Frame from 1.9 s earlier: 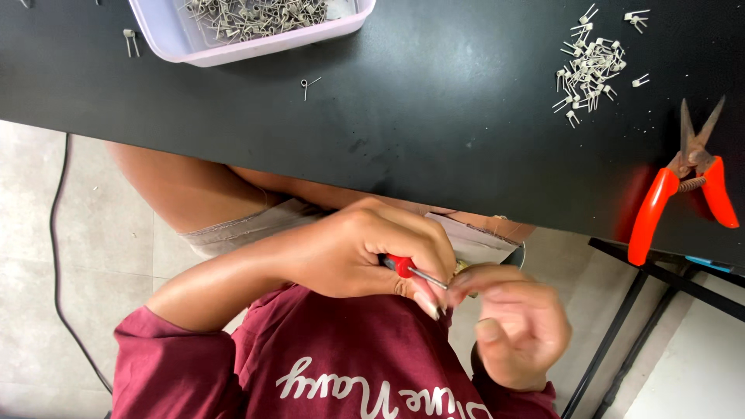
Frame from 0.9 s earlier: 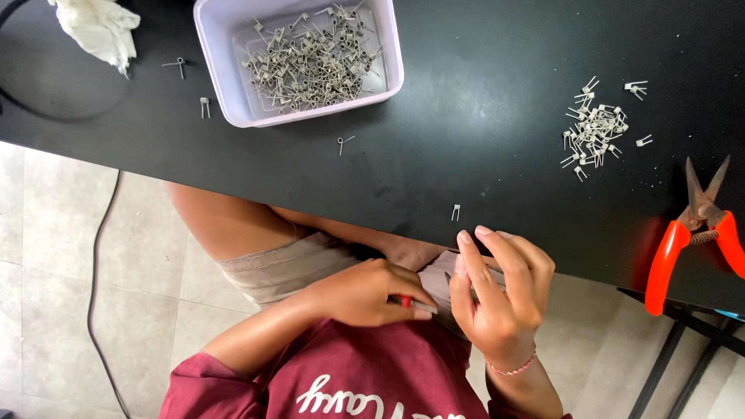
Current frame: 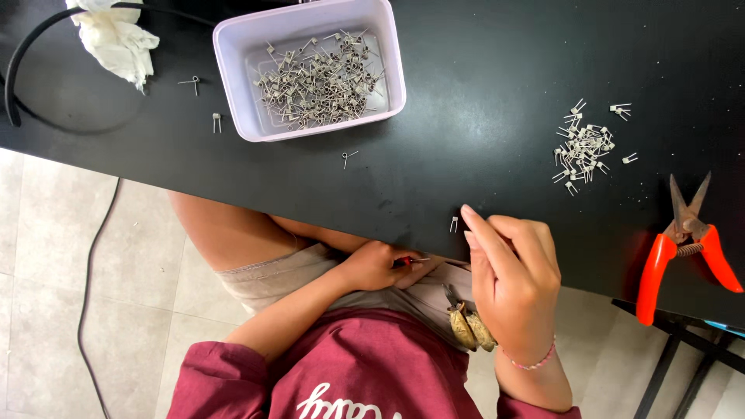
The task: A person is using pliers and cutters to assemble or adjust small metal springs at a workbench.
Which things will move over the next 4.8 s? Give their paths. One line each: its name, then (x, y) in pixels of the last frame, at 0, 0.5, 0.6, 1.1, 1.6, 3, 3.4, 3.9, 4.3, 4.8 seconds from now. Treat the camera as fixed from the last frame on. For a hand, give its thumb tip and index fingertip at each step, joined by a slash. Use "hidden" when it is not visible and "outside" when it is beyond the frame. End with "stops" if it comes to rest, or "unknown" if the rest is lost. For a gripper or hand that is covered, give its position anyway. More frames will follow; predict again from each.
small metal torsion spring: (454, 222) (492, 258) (515, 270) hidden hidden hidden hidden hidden hidden hidden
bunch of small metal springs: hidden hidden hidden hidden hidden (276, 85) (382, 137) (439, 185) (441, 179) (456, 183)
right hand: (480, 226)/(467, 209) (492, 246)/(496, 247) (526, 261)/(523, 261) (615, 195)/(625, 167) (300, 89)/(275, 76) (296, 84)/(272, 86) (379, 124)/(375, 114) (460, 174)/(450, 155) (477, 197)/(446, 189) (532, 231)/(500, 220)

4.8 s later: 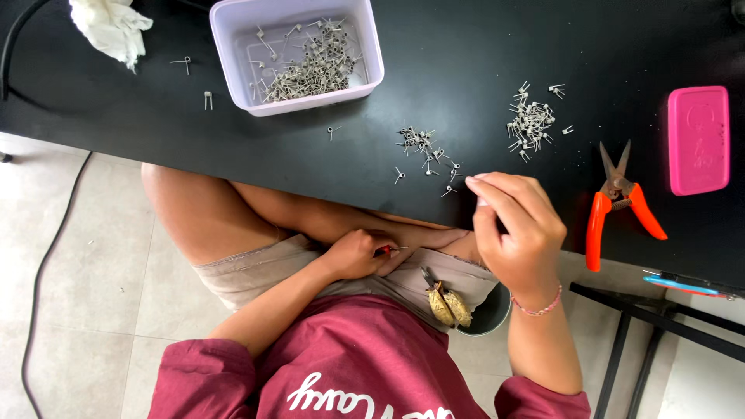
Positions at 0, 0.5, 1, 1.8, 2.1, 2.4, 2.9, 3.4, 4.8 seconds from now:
red-handled small screwdriver: (387, 249) (397, 270) (434, 270) (439, 278) (428, 257) (432, 244) (435, 234) (429, 234) (422, 234)
pliers with yellowish wrapped handles: (443, 299) (443, 299) (443, 299) (443, 299) (443, 299) (442, 294) (487, 313) (495, 289) (484, 288)
small metal torsion spring: (448, 190) (451, 194) (481, 279) (481, 284) (467, 267) (476, 245) (481, 232) (475, 230) (465, 234)
left hand: (393, 255)/(396, 248) (413, 274)/(419, 271) (447, 271)/(458, 263) (454, 280)/(461, 271) (468, 269)/(462, 261) (466, 238)/(473, 250) (473, 236)/(475, 240) (468, 231)/(471, 232) (454, 234)/(458, 228)
right hand: (493, 190)/(466, 181) (458, 190)/(453, 191) (482, 278)/(484, 278) (476, 289)/(497, 286) (463, 295)/(490, 274) (436, 289)/(440, 282) (487, 321)/(483, 286) (498, 292)/(516, 281) (491, 289)/(502, 281)

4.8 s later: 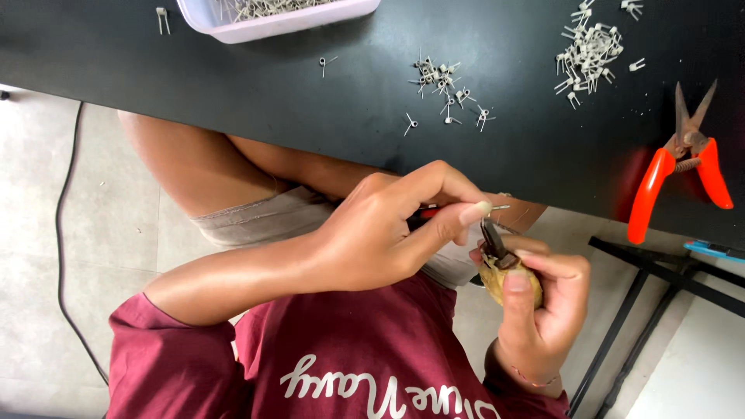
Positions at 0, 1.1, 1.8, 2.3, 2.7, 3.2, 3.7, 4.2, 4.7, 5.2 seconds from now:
red-handled small screwdriver: (433, 213) (436, 224) (436, 226) (454, 213) (451, 212) (438, 211) (454, 238) (449, 237) (453, 229) (461, 230)
pliers with yellowish wrapped handles: (504, 268) (499, 261) (501, 264) (504, 270) (502, 276) (507, 279) (514, 274) (519, 289) (518, 278) (526, 278)
small metal torsion spring: (488, 212) (488, 216) (488, 217) (491, 208) (490, 205) (486, 208) (494, 234) (493, 238) (496, 226) (497, 224)
left hand: (475, 217)/(480, 206) (470, 222)/(480, 221) (470, 221)/(477, 222) (470, 220)/(483, 195) (480, 211)/(487, 193) (479, 213)/(484, 195) (465, 228)/(500, 240) (477, 238)/(496, 225) (477, 239)/(477, 192) (474, 219)/(505, 228)
right hand: (514, 278)/(527, 266) (504, 278)/(523, 274) (505, 280)/(518, 273) (497, 282)/(526, 284) (493, 286)/(521, 288) (502, 289)/(529, 291) (506, 293)/(532, 283) (511, 301)/(537, 293) (515, 284)/(539, 282) (513, 279)/(539, 282)

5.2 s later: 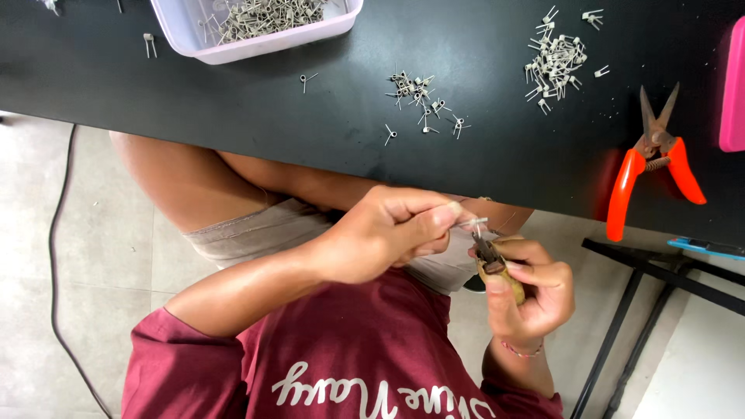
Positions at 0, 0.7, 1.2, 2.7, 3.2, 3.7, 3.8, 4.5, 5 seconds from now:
red-handled small screwdriver: (440, 229) (441, 227) (437, 223) (434, 248) (439, 301) (424, 298) (424, 294) (420, 293) (412, 293)
pliers with yellowish wrapped handles: (494, 267) (492, 269) (492, 270) (488, 296) (497, 313) (475, 319) (471, 316) (487, 313) (490, 299)
small metal torsion spring: (475, 223) (475, 227) (481, 226) (476, 253) (454, 314) (434, 312) (433, 309) (436, 309) (445, 320)
left hand: (451, 218)/(482, 227) (454, 226)/(475, 217) (472, 232)/(479, 207) (453, 245)/(469, 247) (447, 309)/(455, 301) (429, 294)/(428, 298) (431, 293)/(427, 295) (425, 299)/(434, 304) (442, 313)/(442, 315)
right hand: (493, 275)/(518, 277) (494, 278)/(517, 277) (497, 281)/(518, 280) (503, 309)/(515, 303) (507, 334)/(519, 310) (488, 335)/(498, 328) (477, 339)/(484, 330) (494, 333)/(503, 312) (502, 313)/(518, 303)

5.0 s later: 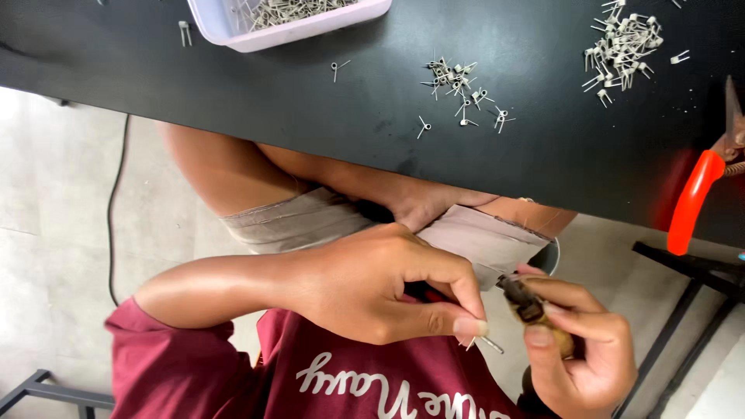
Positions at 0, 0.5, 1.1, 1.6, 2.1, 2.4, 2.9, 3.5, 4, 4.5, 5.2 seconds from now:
red-handled small screwdriver: (442, 305) (451, 257) (469, 245) (470, 243) (472, 251) (469, 253) (441, 291) (454, 279) (477, 294) (477, 307) (468, 298)
pliers with yellowish wrapped handles: (530, 312) (518, 317) (516, 304) (520, 302) (522, 305) (510, 313) (556, 353) (536, 400) (548, 401) (551, 396) (535, 359)
small metal torsion spring: (477, 338) (513, 279) (530, 262) (538, 257) (535, 264) (529, 270) (484, 346) (498, 329) (512, 340) (499, 356) (493, 353)
left hand: (475, 331)/(474, 331) (494, 271)/(487, 282) (510, 251)/(496, 257) (517, 252)/(509, 260) (513, 257)/(508, 266) (509, 257)/(504, 266) (472, 347)/(507, 313) (454, 358)/(462, 313) (503, 334)/(522, 321) (491, 341)/(513, 343) (488, 344)/(511, 337)
right hand: (542, 329)/(562, 319) (525, 339)/(550, 330) (523, 325)/(549, 320) (520, 328)/(553, 321) (523, 327)/(552, 321) (541, 322)/(557, 312) (584, 414)/(596, 311) (503, 352)/(551, 399) (518, 348)/(562, 390) (500, 364)/(538, 377) (497, 348)/(534, 345)

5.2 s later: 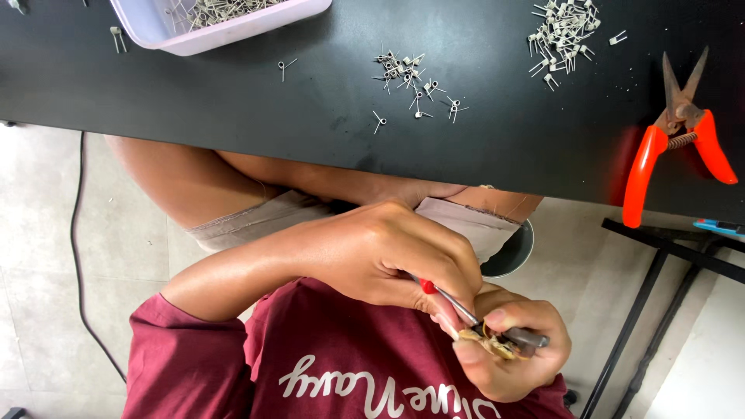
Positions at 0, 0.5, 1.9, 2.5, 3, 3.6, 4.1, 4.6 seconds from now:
red-handled small screwdriver: (428, 286) (412, 286) (501, 171) (494, 169) (491, 158) (466, 170) (410, 238) (410, 241)
pliers with yellowish wrapped handles: (501, 339) (495, 336) (469, 253) stops
orange-handled cutters: (680, 130) (680, 130) (528, 210) (527, 213) (555, 206) (689, 142) (703, 134) (703, 134)
small metal torsion spring: (459, 338) (446, 339) (569, 170) (564, 168) (560, 152) (491, 154) (483, 155) (527, 74)
left hand: (449, 328)/(471, 320) (435, 328)/(459, 321) (553, 163)/(562, 163) (518, 144)/(558, 158) (524, 132)/(555, 142) (483, 152)/(487, 138) (436, 213)/(461, 207) (425, 222)/(459, 218)
right hand: (466, 332)/(500, 326) (444, 333)/(483, 318) (531, 253)/(563, 196) (527, 258)/(551, 207) (574, 244)/(593, 178) (650, 150)/(710, 110) (506, 177)/(494, 169) (535, 135)/(523, 98)

